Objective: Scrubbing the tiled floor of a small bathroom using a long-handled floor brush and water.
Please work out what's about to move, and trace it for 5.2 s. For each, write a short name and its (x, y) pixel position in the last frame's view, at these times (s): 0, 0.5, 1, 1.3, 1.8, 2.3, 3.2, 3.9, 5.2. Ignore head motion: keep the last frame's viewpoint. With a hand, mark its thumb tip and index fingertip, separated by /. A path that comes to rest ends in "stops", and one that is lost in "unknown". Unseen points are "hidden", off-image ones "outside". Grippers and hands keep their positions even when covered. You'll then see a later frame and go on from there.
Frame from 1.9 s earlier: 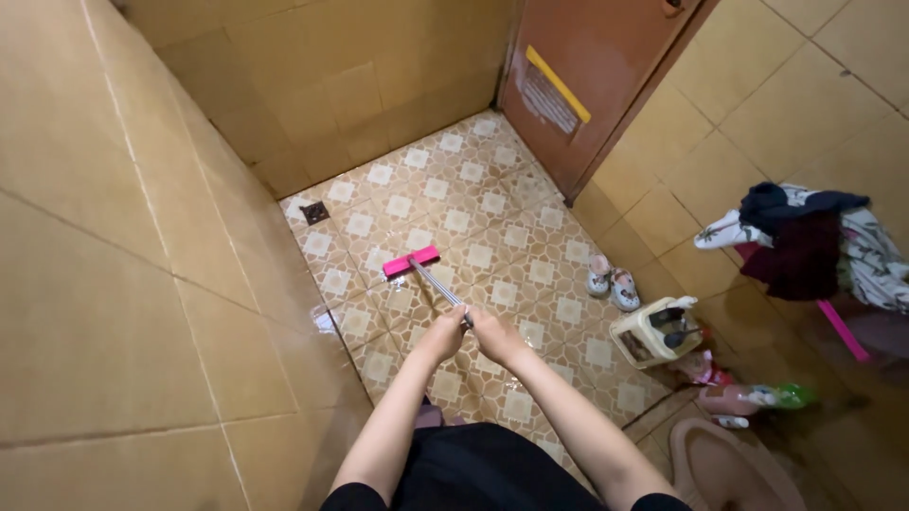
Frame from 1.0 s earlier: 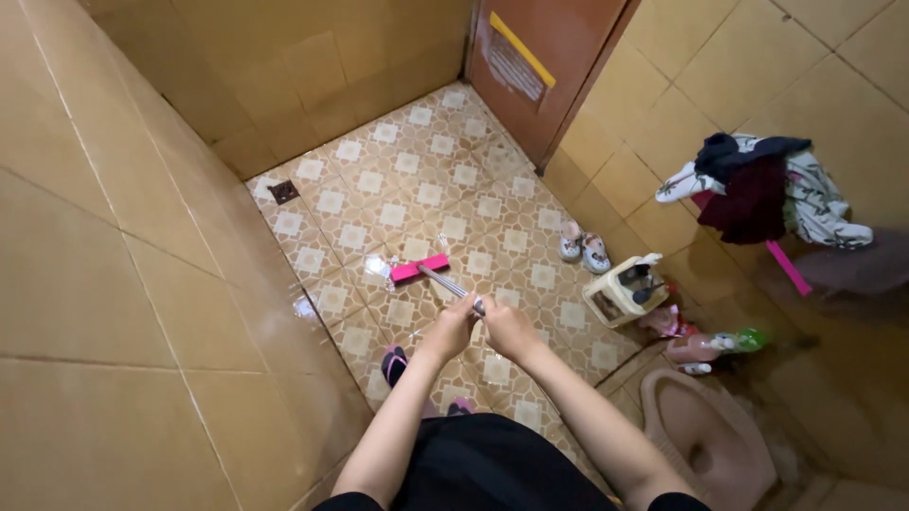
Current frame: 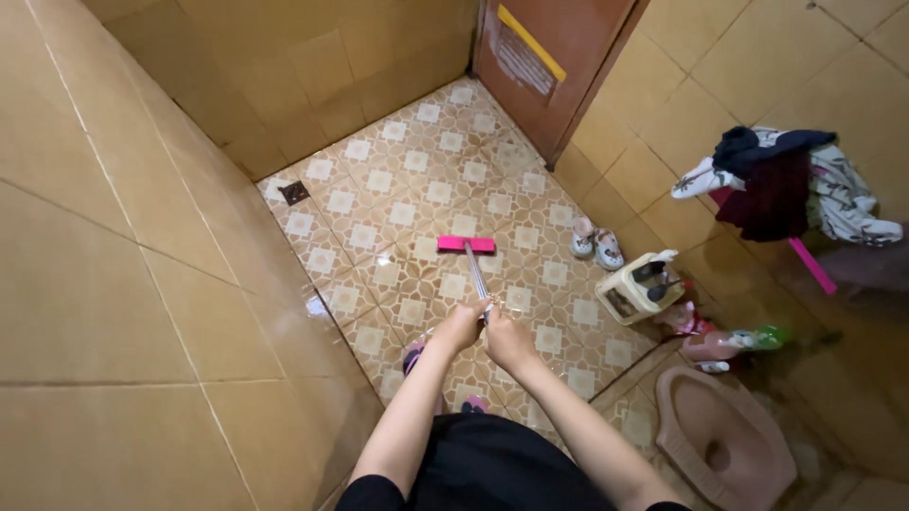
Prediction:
pink long-handled floor brush: (470, 253) (477, 221) (485, 214) (491, 227) (493, 250) (517, 267) (524, 240) (525, 210) (535, 253)
left hand: (482, 317)/(494, 299) (491, 303)/(501, 293) (510, 292)/(516, 278) (517, 293)/(522, 284) (529, 294)/(530, 289) (542, 322)/(541, 320) (529, 298)/(536, 292) (515, 280)/(517, 276) (538, 297)/(542, 291)
right hand: (496, 330)/(496, 309) (503, 302)/(504, 291) (519, 291)/(523, 285) (525, 305)/(529, 294) (535, 303)/(543, 299) (553, 338)/(561, 328) (530, 307)/(532, 309) (536, 290)/(535, 294) (547, 304)/(550, 308)

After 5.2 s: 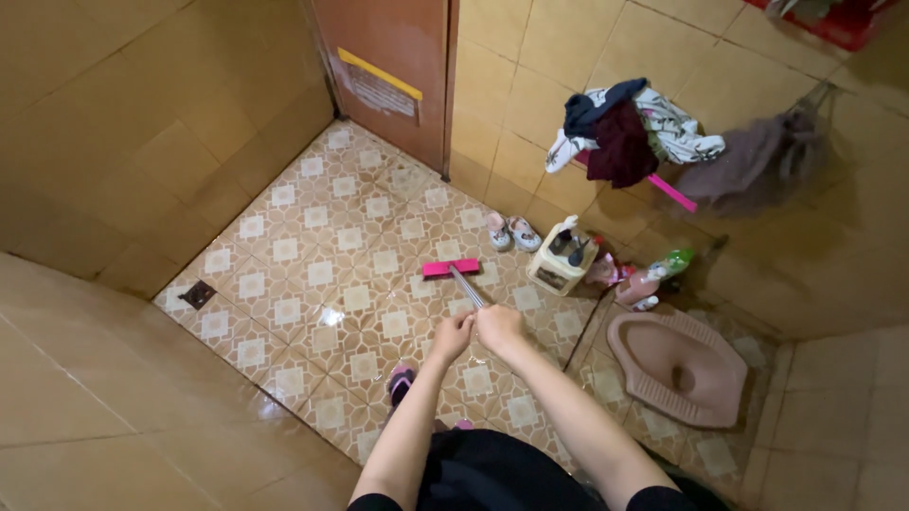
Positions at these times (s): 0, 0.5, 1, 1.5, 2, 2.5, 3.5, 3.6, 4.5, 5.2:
pink long-handled floor brush: (456, 274) (466, 241) (464, 212) (456, 210) (458, 244) (465, 258) (462, 213) (459, 208) (451, 183) (452, 190)
left hand: (473, 314)/(476, 307) (476, 279)/(478, 276) (473, 256)/(474, 253) (460, 266)/(461, 264) (468, 293)/(470, 291) (475, 311)/(477, 305) (473, 262)/(475, 259) (471, 255)/(473, 252) (455, 237)/(457, 233) (458, 251)/(461, 248)
right hand: (484, 318)/(489, 320) (497, 298)/(497, 304) (490, 282)/(490, 283) (486, 284)/(489, 287) (488, 308)/(490, 311) (494, 322)/(500, 324) (490, 279)/(491, 285) (487, 275)/(488, 281) (476, 246)/(477, 252) (488, 265)/(487, 270)

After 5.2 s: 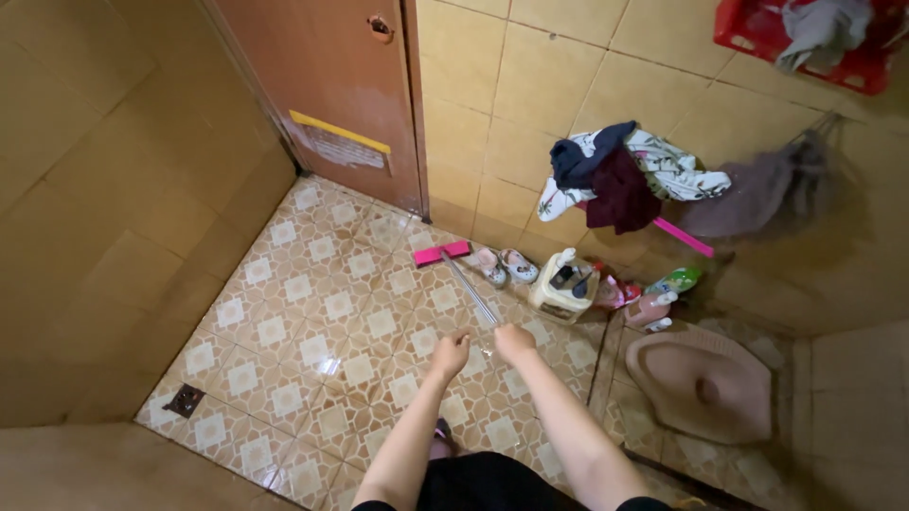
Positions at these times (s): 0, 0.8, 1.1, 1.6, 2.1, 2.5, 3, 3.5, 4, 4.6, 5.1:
pink long-handled floor brush: (449, 260) (472, 310) (484, 321) (512, 333) (516, 315) (522, 314) (526, 310) (529, 305) (531, 313) (530, 319) (527, 345)
left hand: (469, 333)/(471, 326) (505, 383)/(505, 375) (513, 392)/(513, 382) (533, 385)/(532, 377) (531, 382)/(533, 373) (534, 381)/(536, 370) (537, 378)/(538, 371) (541, 376)/(540, 369) (537, 380)/(538, 372) (532, 384)/(532, 376) (523, 394)/(523, 383)
right hand: (501, 337)/(501, 340) (529, 387)/(528, 385) (538, 397)/(537, 392) (560, 396)/(559, 392) (562, 393)/(562, 394) (569, 383)/(568, 385) (580, 377)/(578, 380) (580, 382)/(581, 389) (574, 384)/(574, 384) (567, 401)/(566, 395) (560, 414)/(564, 411)

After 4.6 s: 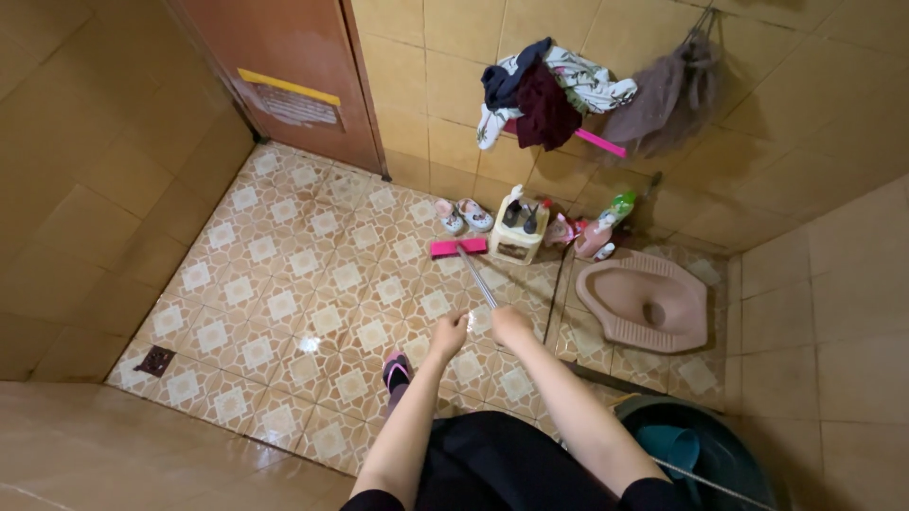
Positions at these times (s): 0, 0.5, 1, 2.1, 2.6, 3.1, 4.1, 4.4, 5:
pink long-handled floor brush: (463, 254) (459, 275) (456, 271) (451, 275) (449, 262) (443, 250) (433, 271) (426, 261) (424, 250)
left hand: (468, 312)/(469, 306) (460, 321)/(461, 313) (455, 324)/(457, 318) (463, 320)/(463, 313) (460, 323)/(459, 318) (455, 324)/(455, 318) (446, 319)/(446, 313) stops
right hand: (502, 324)/(503, 322) (493, 333)/(498, 332) (487, 326)/(492, 327) (496, 335)/(499, 337) (496, 333)/(498, 332) (496, 333)/(499, 339) (484, 332)/(486, 334) (485, 330)/(484, 329) (486, 324)/(488, 326)

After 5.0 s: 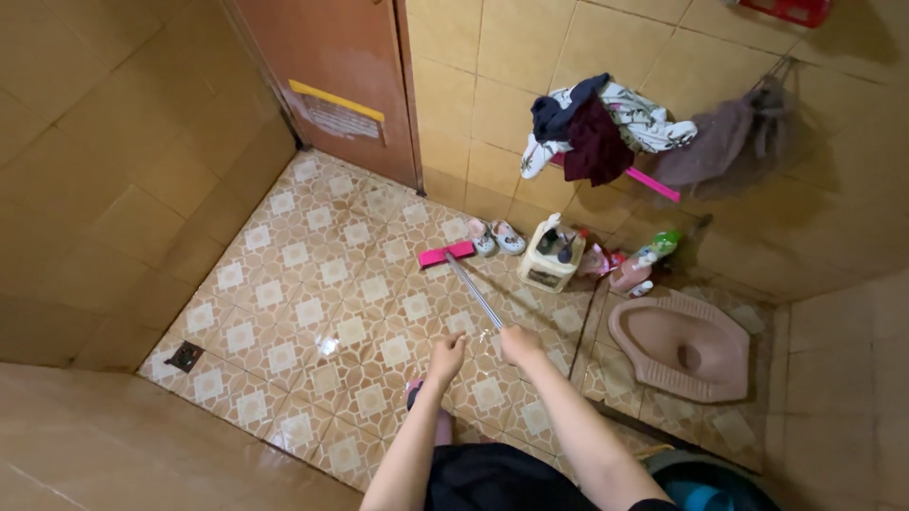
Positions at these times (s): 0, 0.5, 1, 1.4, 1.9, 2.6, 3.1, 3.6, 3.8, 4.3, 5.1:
pink long-handled floor brush: (453, 261) (443, 276) (440, 287) (431, 272) (430, 249) (428, 278) (423, 282) (416, 258) (412, 249) (416, 244) (423, 294)
left hand: (465, 333)/(466, 328) (467, 333)/(466, 327) (465, 334)/(465, 327) (456, 326)/(456, 321) (455, 323)/(455, 319) (454, 337)/(454, 336) (448, 333)/(451, 330) (445, 324)/(445, 323) (444, 319)/(445, 316) (445, 317)/(445, 316) (443, 335)/(444, 332)
right hand: (509, 342)/(510, 345) (499, 351)/(498, 349) (496, 352)/(497, 351) (489, 329)/(493, 333) (485, 324)/(486, 326) (481, 346)/(483, 346) (482, 341)/(483, 336) (475, 321)/(474, 318) (474, 315)/(472, 310) (480, 312)/(477, 307) (486, 348)/(488, 349)

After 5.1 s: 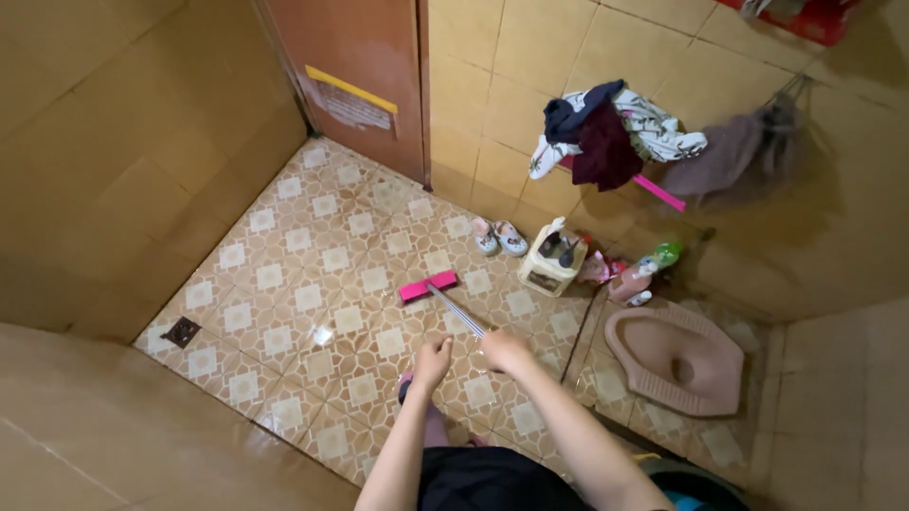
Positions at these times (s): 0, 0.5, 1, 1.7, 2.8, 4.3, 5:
pink long-handled floor brush: (435, 291) (431, 298) (423, 282) (404, 247) (416, 291) (390, 288) (404, 296)
left hand: (451, 334)/(452, 330) (451, 343)/(452, 337) (444, 328)/(446, 326) (425, 318)/(426, 317) (434, 353)/(435, 347) (424, 358)/(424, 352) (439, 360)/(439, 355)
right hand: (493, 351)/(495, 352) (495, 362)/(493, 356) (485, 350)/(485, 344) (462, 325)/(463, 326) (477, 365)/(477, 361) (460, 354)/(459, 350) (484, 348)/(488, 348)

